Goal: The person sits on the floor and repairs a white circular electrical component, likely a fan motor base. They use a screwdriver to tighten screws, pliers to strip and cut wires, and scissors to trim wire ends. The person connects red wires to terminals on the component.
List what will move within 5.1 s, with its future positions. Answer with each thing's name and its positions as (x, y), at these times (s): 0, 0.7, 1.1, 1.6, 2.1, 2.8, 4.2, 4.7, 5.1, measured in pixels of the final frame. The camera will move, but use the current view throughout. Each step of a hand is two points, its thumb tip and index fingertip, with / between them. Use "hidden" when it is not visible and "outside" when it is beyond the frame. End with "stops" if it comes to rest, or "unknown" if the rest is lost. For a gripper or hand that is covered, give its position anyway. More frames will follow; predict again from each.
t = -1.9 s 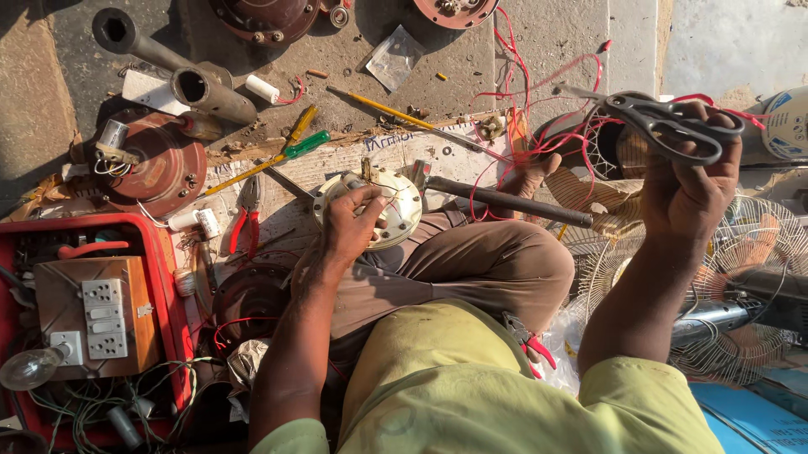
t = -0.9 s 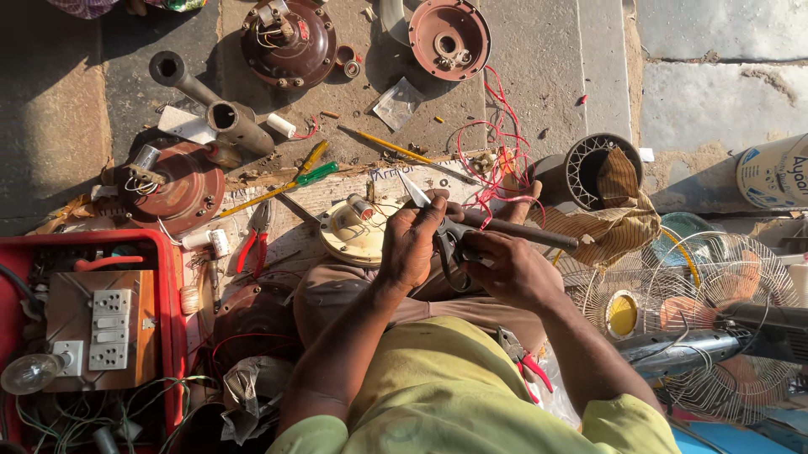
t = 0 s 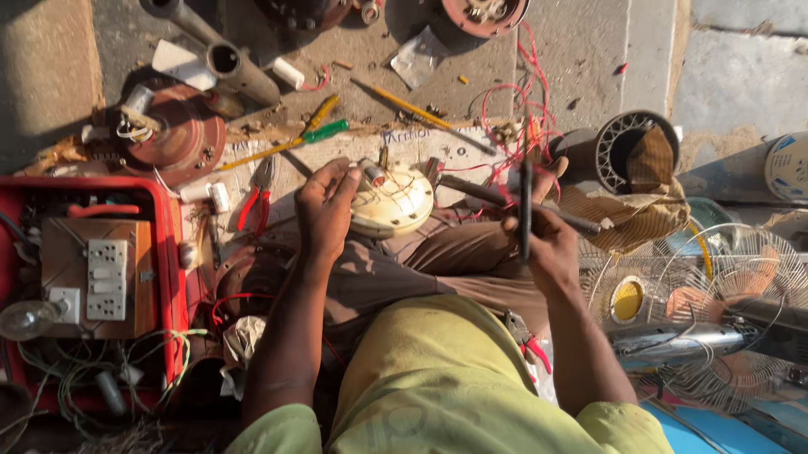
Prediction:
black-handled scissors: (525, 202) (457, 251) (442, 238) (436, 232) (489, 190) (487, 183) (468, 141) stops
white round fan motor: (386, 199) (375, 205) (374, 208) (372, 211) (374, 209) (370, 210) (372, 206) stops
left hand: (355, 172)/(349, 160) (418, 209)/(409, 176) (413, 208)/(405, 176) (412, 207)/(405, 182) (411, 215)/(402, 183) (383, 207)/(380, 201) (395, 217)/(400, 204) (400, 208)/(399, 200) (402, 210)/(401, 203)
right hand: (532, 217)/(518, 212) (453, 270)/(460, 280) (437, 254)/(439, 266) (430, 249)/(438, 263) (479, 208)/(483, 223) (482, 212)/(493, 202) (416, 199)/(418, 195) (415, 212)/(419, 208) (418, 214)/(421, 209)

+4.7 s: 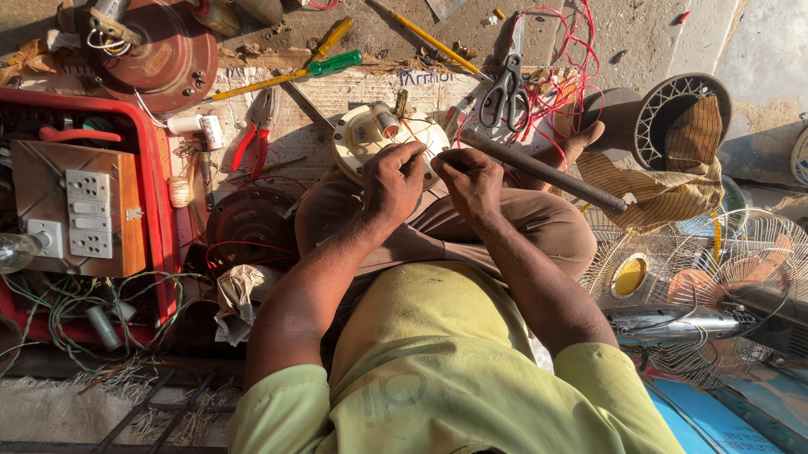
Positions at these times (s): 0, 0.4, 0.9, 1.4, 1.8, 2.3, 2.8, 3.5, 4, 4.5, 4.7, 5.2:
right hand: (436, 162)/(441, 158) (439, 164)/(442, 160) (442, 158)/(444, 150) (441, 161)/(441, 154) (439, 155)/(453, 148) (441, 155)/(441, 147) (446, 148)/(441, 147) (443, 155)/(443, 157) (443, 162)/(445, 153) (449, 151)/(450, 163) (463, 143)/(457, 155) (506, 118)/(510, 116)

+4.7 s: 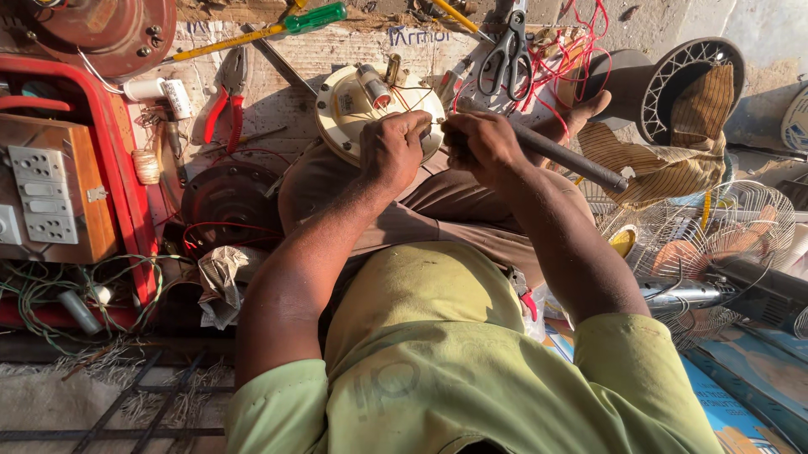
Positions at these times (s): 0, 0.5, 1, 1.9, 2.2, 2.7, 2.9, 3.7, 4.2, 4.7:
black-handled scissors: (509, 53) (509, 53) (519, 26) (607, 27) (474, 149) (445, 149) (443, 145) (499, 94) stops
white round fan motor: (379, 115) (379, 114) (389, 115) (385, 108) (374, 98) (373, 107) stops
left hand: (418, 127)/(428, 115) (428, 123)/(427, 116) (430, 121)/(427, 122) (424, 91)/(421, 92) (412, 78)/(416, 74) (420, 98)/(423, 99) (422, 100)/(426, 101) (416, 100)/(426, 95) (415, 102)/(424, 103) (405, 94)/(415, 92)
right hand: (462, 112)/(455, 125) (508, 83)/(511, 81) (495, 58)/(522, 58) (568, 66)/(562, 63) (472, 165)/(467, 172) (439, 166)/(451, 175) (439, 162)/(453, 172) (497, 119)/(519, 116) (430, 93)/(432, 90) (426, 112)/(424, 107)

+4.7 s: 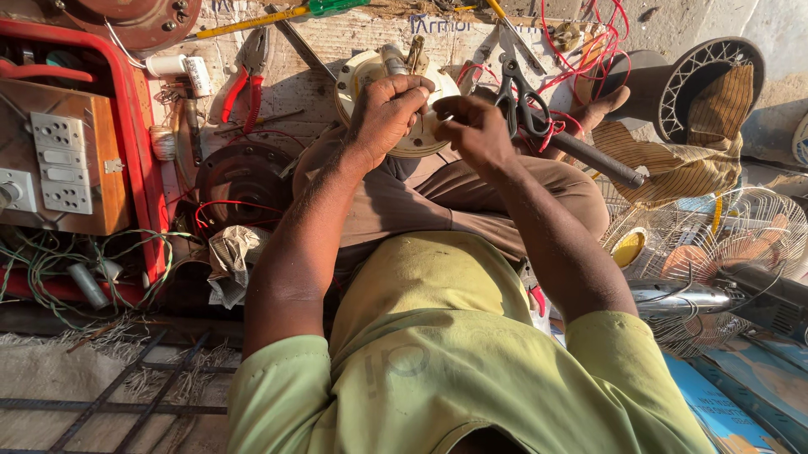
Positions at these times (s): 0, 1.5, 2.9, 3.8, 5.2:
black-handled scissors: (518, 91) (518, 91) (515, 79) (491, 124) (527, 96)
left hand: (425, 92)/(435, 91) (455, 78)/(447, 72) (464, 65)/(454, 57) (454, 52)/(452, 56) (459, 72)/(453, 67)
right hand: (444, 112)/(441, 107) (552, 51)/(548, 67) (501, 114)/(531, 119) (483, 141)/(491, 142) (518, 118)/(543, 118)

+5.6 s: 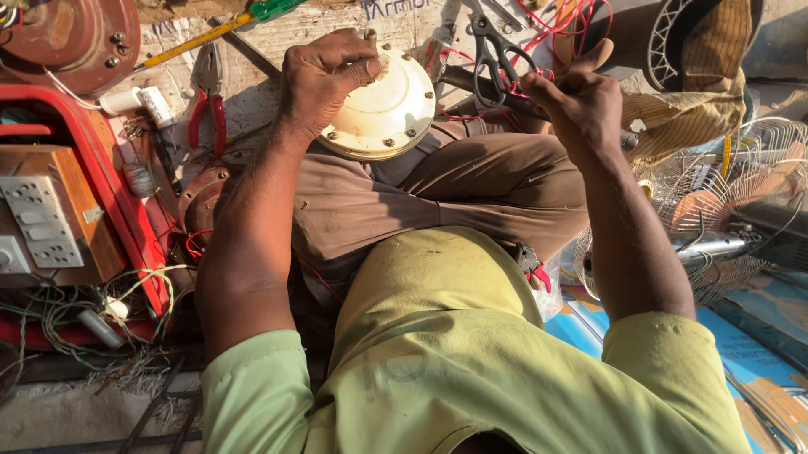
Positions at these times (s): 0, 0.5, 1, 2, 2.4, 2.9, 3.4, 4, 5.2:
white round fan motor: (374, 103) (363, 97) (363, 97) (362, 98) (350, 101) (340, 85) (359, 80) (359, 88) (364, 87)
small yellow screwdriver: outside outside outside (374, 127) (454, 96) (451, 99) (425, 87) (413, 79) (401, 85)
left hand: (376, 65)/(373, 53) (166, 118)/(157, 110) outside (359, 128)/(356, 94) (327, 110)/(314, 101) (327, 86)/(317, 78) (339, 67)/(326, 53) (341, 64)/(347, 48) (350, 68)/(339, 64)
right hand: (531, 89)/(537, 98) (576, 106)/(582, 111) (602, 113)/(607, 110) (407, 139)/(394, 133) (467, 125)/(464, 94) (456, 122)/(457, 97) (429, 109)/(426, 87) (419, 92)/(416, 78) (405, 95)/(406, 87)

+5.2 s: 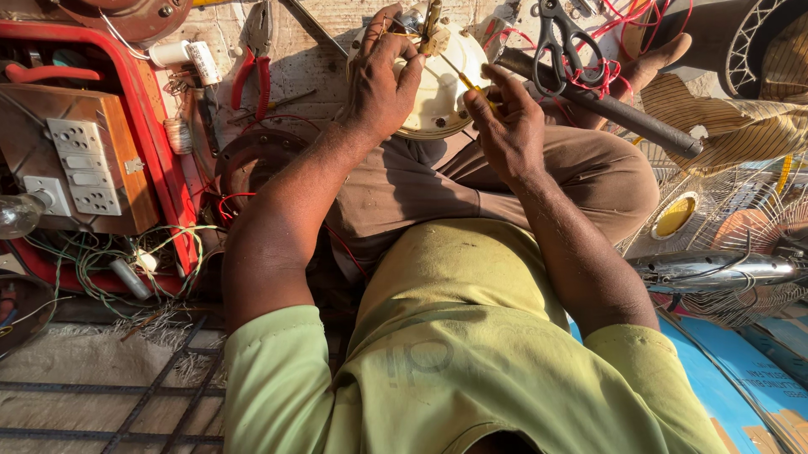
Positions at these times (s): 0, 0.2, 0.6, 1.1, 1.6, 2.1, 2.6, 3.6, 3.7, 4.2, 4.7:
small yellow screwdriver: (470, 83) (469, 80) (473, 82) (459, 75) (459, 76) (459, 83) (469, 76) (463, 71) stops
right hand: (475, 95)/(476, 86) (468, 88)/(480, 89) (466, 84)/(479, 75) (473, 74)/(464, 101) (473, 74)/(465, 103) (471, 80)/(467, 95) (457, 88)/(469, 62) (474, 69)/(469, 92) (472, 68)/(463, 90) (470, 68)/(464, 87) (468, 78)/(473, 69)

